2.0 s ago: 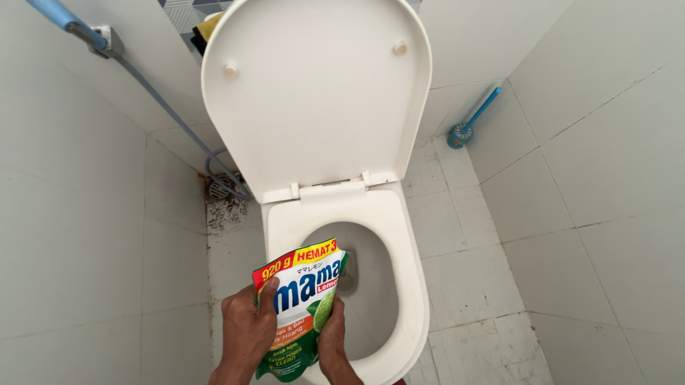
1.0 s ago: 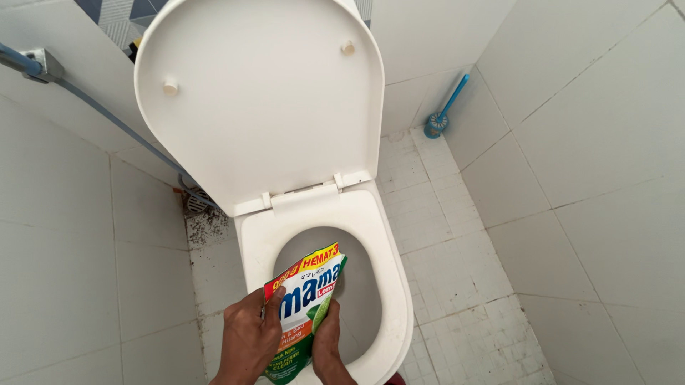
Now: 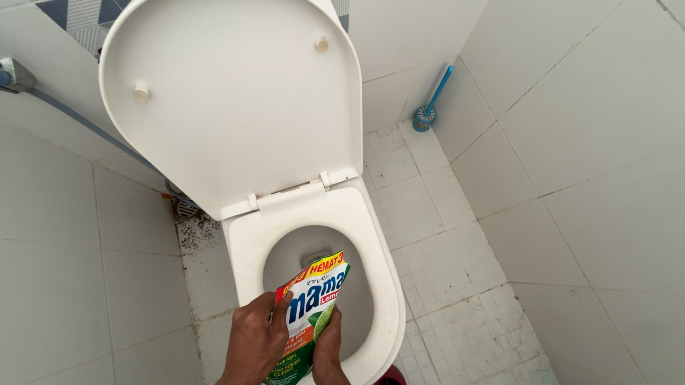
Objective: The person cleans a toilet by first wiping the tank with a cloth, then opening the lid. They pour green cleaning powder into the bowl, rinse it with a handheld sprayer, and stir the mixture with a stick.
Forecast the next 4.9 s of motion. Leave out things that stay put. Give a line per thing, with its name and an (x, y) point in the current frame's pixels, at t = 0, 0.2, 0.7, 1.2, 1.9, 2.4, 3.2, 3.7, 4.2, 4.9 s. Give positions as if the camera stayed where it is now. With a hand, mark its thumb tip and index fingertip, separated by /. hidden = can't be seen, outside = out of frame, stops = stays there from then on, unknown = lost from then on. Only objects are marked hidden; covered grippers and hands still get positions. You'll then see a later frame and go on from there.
green and white Mama Lemon soap pouch: (307, 315) (313, 315) (318, 314) (317, 307) (245, 300) (275, 363) (261, 358) (263, 317) (272, 284) (260, 315)
left hand: (287, 295)/(275, 321) (293, 294)/(282, 317) (303, 295)/(297, 307) (304, 281)/(301, 289) (216, 277)/(211, 294) (243, 367)/(239, 363) (216, 364)/(219, 362) (222, 342)/(220, 334) (237, 305)/(239, 290) (245, 347)/(249, 324)
right hand: (333, 309)/(318, 303) (335, 309)/(321, 301) (340, 309)/(322, 301) (341, 302)/(320, 295) (277, 284)/(263, 280) (299, 343)/(277, 338) (310, 320)/(284, 327) (308, 279)/(283, 287) (298, 266)/(287, 294) (262, 297)/(263, 328)

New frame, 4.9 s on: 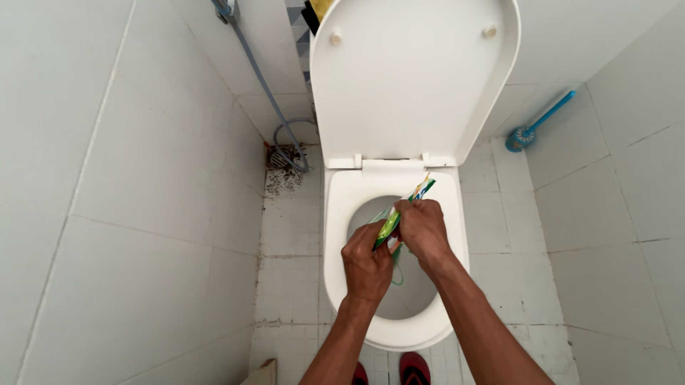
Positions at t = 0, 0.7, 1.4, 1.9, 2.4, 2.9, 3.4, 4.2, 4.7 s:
green and white Mama Lemon soap pouch: (396, 217) (426, 246) (549, 264) (603, 305) (576, 335) (557, 350) (559, 354) (567, 346) (567, 346)
left hand: (378, 237)/(386, 221) (385, 279)/(389, 257) (494, 263)/(488, 245) (593, 277)/(586, 259) (574, 311)/(567, 299) (552, 307)/(546, 293) (535, 304)/(528, 289) (529, 275)/(525, 261) (459, 232)/(455, 217)
right hand: (401, 204)/(397, 227) (447, 237)/(434, 256) (608, 265)/(617, 298) (651, 305)/(651, 330) (610, 342)/(604, 353) (585, 363)/(581, 369) (584, 362)/(585, 368) (580, 282)/(576, 281) (527, 229)/(520, 227)

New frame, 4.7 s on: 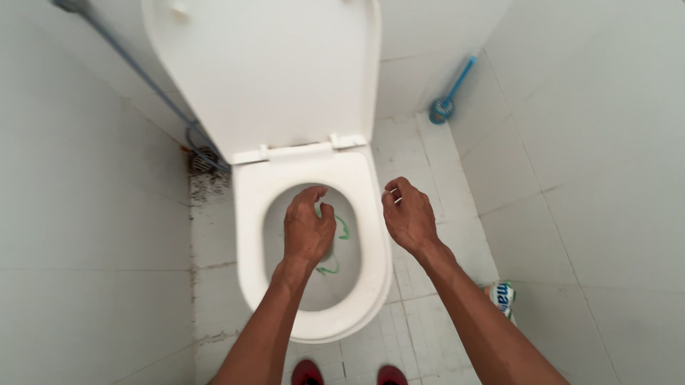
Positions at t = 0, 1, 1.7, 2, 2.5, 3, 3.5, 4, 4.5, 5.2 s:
blue handheld bidet sprayer with hose: (68, 3) (68, 3) (68, 3) outside outside (86, 26) (154, 109) (244, 203) (296, 247) (323, 277)
left hand: (323, 207)/(323, 193) (104, 146)/(108, 137) (47, 109)/(46, 102) (39, 118)/(40, 111) (44, 144)/(50, 139) (57, 148)/(62, 141) (88, 183)/(93, 174) (145, 223)/(150, 203) (209, 256)/(213, 238) (243, 284)/(247, 268)
right hand: (389, 192)/(388, 192) (151, 119)/(159, 126) (61, 20)/(76, 13) outside outside outside (48, 77)/(52, 80) (176, 192)/(167, 198) (257, 238)/(246, 252) (296, 270)/(290, 279)

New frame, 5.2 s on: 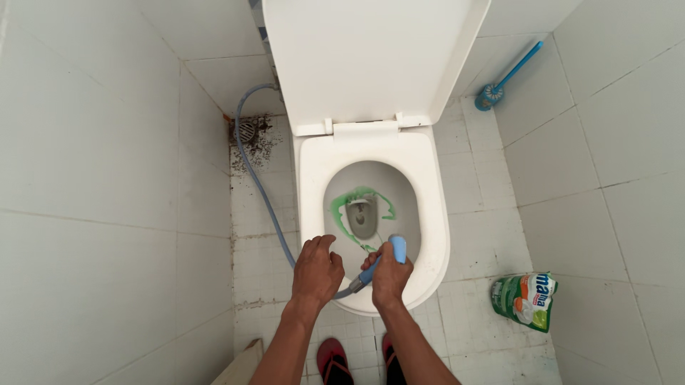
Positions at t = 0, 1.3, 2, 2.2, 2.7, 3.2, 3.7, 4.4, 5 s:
blue handheld bidet sprayer with hose: (393, 253) (385, 309) (396, 258) (375, 273) (406, 248) (402, 248) (381, 302) (422, 270) (378, 284)
left hand: (332, 255)/(332, 240) (331, 254)/(332, 240) (327, 254)/(327, 240) (325, 255)/(325, 239) (324, 256)/(324, 241) (324, 256)/(323, 242) (323, 255)/(324, 241) (320, 255)/(320, 241) (317, 255)/(318, 240)
right hand: (383, 245)/(378, 254) (378, 297)/(376, 310) (385, 254)/(381, 264) (365, 267)/(363, 279) (394, 245)/(392, 255) (390, 244)/(389, 254) (373, 296)/(372, 305) (410, 265)/(403, 275) (369, 276)/(367, 286)

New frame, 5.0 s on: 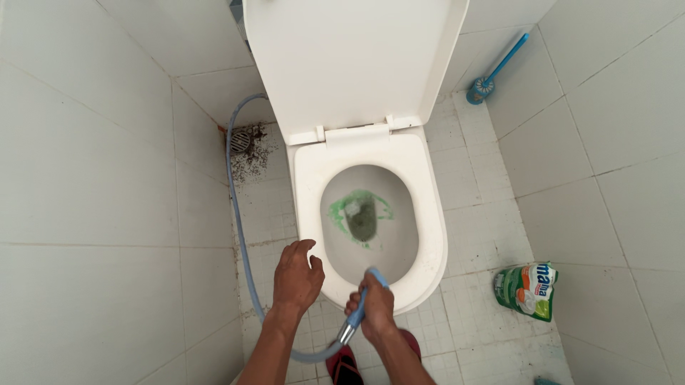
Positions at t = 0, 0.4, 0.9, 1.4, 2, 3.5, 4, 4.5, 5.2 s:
blue handheld bidet sprayer with hose: (374, 283) (410, 250) (389, 253) (413, 299) (371, 234) (163, 67) outside outside outside
left hand: (312, 259)/(312, 244) (312, 259)/(311, 244) (309, 258)/(310, 244) (312, 253)/(312, 239) (309, 241)/(309, 222) (180, 82)/(167, 74) outside outside outside
right hand: (365, 276)/(364, 286) (400, 244)/(397, 254) (380, 251)/(378, 261) (402, 291)/(399, 301) (359, 229)/(351, 239) (124, 52)/(153, 74) outside/(134, 6) (166, 6)/(166, 18) (172, 14)/(171, 24)

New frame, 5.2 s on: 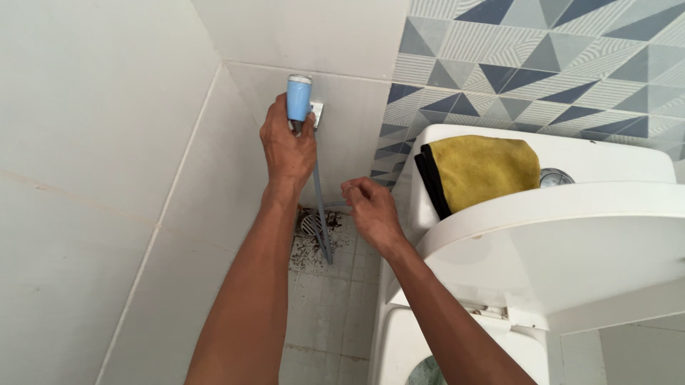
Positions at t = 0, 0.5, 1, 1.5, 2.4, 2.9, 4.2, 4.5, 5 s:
blue handheld bidet sprayer with hose: (299, 101) (307, 77) (307, 77) (307, 77) (307, 77) (307, 77) (307, 77) (307, 77) hidden
left hand: (310, 114)/(297, 97) (313, 153)/(281, 125) (365, 271)/(336, 220) outside outside outside unknown
right hand: (352, 187)/(341, 188) (365, 197)/(354, 194) (444, 257)/(428, 239) outside outside outside unknown

